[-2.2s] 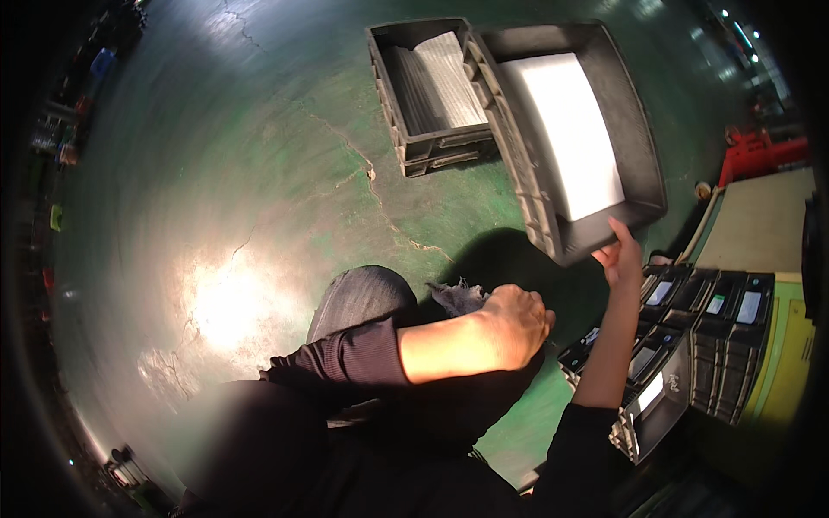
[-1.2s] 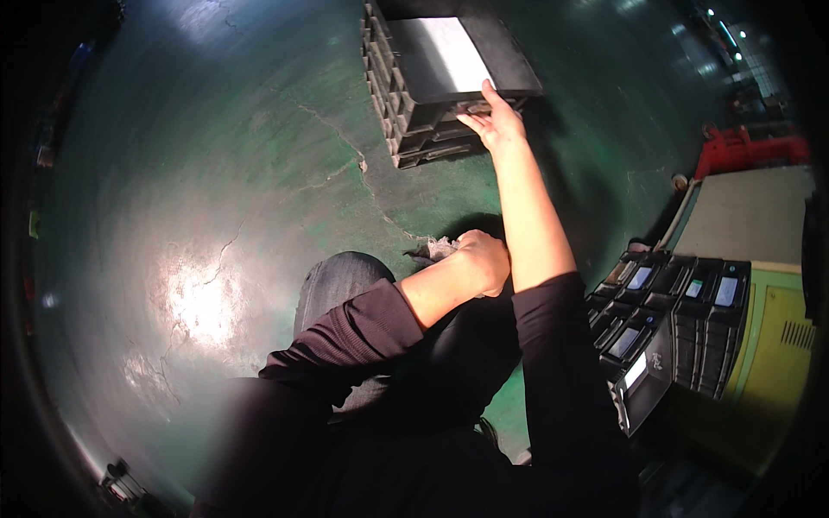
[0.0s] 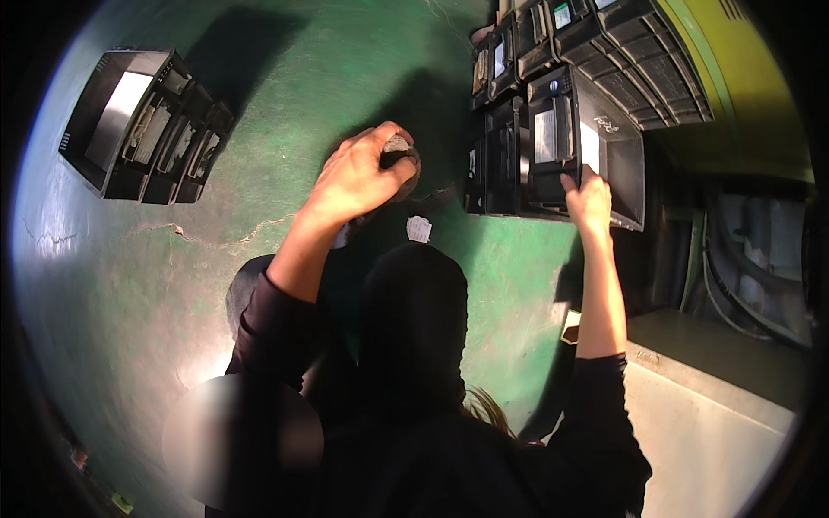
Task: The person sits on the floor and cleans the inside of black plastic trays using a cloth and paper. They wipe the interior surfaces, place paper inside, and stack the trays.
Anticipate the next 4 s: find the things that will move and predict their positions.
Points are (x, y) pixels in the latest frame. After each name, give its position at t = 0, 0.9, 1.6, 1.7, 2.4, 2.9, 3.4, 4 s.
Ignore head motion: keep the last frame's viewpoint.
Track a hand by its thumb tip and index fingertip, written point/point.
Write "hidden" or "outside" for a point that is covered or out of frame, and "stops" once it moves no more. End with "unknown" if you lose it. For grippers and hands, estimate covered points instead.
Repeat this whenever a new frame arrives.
black plastic tray: (586, 149) (343, 116) (318, 133) (288, 146) (280, 183) (303, 197) (310, 189) (310, 189)
gray cleaning cloth: (399, 162) (221, 196) (303, 230) (312, 203) (253, 235) (214, 258) (235, 289) (214, 292)
white printed paper sheet: (589, 146) (589, 146) (589, 146) (589, 146) (589, 146) (589, 146) (296, 201) (327, 211)
left hand: (406, 164)/(406, 147) (173, 156)/(185, 159) (319, 191)/(314, 179) (335, 202)/(317, 171) (334, 259)/(325, 239) (234, 229)/(230, 219) (240, 255)/(226, 260) (214, 269)/(207, 255)
right hand: (564, 177)/(579, 176) (322, 181)/(327, 163) (399, 124)/(408, 114) (375, 139)/(366, 123) (370, 125)/(363, 138) (343, 164)/(346, 153) (324, 224)/(333, 224) (347, 189)/(334, 171)

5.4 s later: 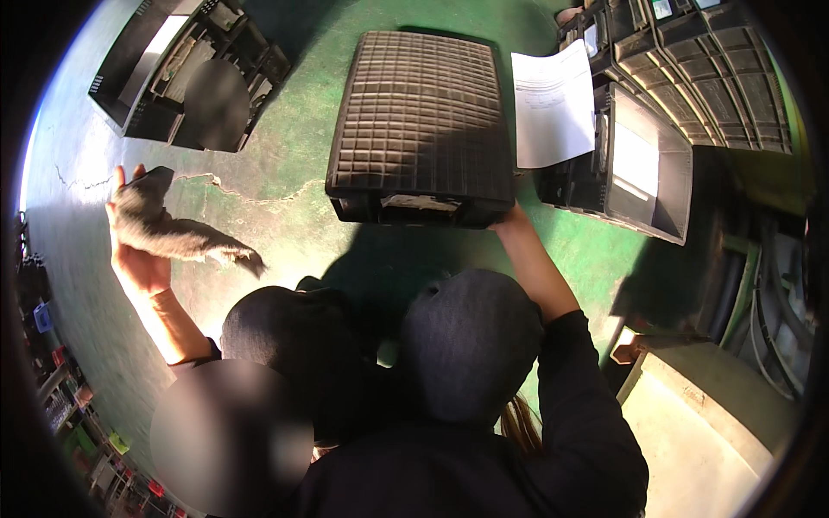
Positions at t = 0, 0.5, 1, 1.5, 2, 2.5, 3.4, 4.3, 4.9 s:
black plastic tray: (420, 127) (416, 101) (409, 126) (431, 143) (430, 141) (434, 138) (433, 139) (434, 132) (438, 123)
gray cleaning cloth: (175, 227) (127, 145) (418, 132) (387, 111) (387, 110) (406, 132) (469, 166) (367, 167) (378, 77)
left hand: (111, 214)/(127, 168) (80, 112)/(109, 72) (337, 90)/(304, 65) (336, 141)/(321, 125) (344, 136)/(329, 115) (347, 133)/(333, 106) (350, 134)/(338, 111) (333, 128)/(345, 120) (356, 131)/(343, 128)
right hand: (486, 156)/(459, 155) (480, 141)/(494, 138) (457, 192)/(458, 169) (410, 142)/(392, 120) (402, 120)/(394, 113) (423, 139)/(414, 134) (461, 192)/(454, 177) (361, 186)/(353, 162) (385, 75)/(375, 54)

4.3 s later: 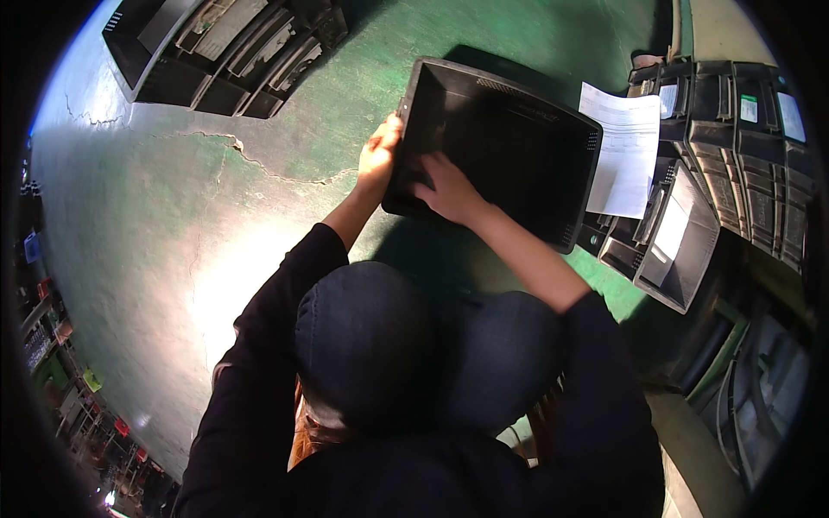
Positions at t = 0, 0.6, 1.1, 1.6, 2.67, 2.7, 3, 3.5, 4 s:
black plastic tray: (492, 153) (498, 142) (503, 151) (498, 155) (543, 208) (543, 208) (497, 170) (439, 163) (420, 193)
gray cleaning cloth: (414, 172) (448, 75) (565, 212) (455, 110) (428, 174) (430, 175) (309, 167) (280, 218) (276, 224)
white printed paper sheet: (623, 150) (623, 150) (623, 150) (623, 150) (628, 153) (625, 152) (618, 143) (590, 162) (547, 148)
left hand: (389, 123)/(401, 113) (411, 130)/(394, 119) (408, 128)/(393, 107) (401, 137)/(387, 116) (462, 177)/(481, 141) (462, 181)/(482, 143) (367, 191)/(395, 159) (330, 234)/(336, 195) (295, 228)/(302, 178)
right hand: (405, 193)/(401, 164) (457, 77)/(452, 50) (571, 232)/(578, 209) (459, 125)/(456, 107) (611, 216)/(615, 204) (614, 217)/(618, 208) (616, 206)/(622, 202) (663, 163)/(665, 156) (641, 203)/(637, 202)

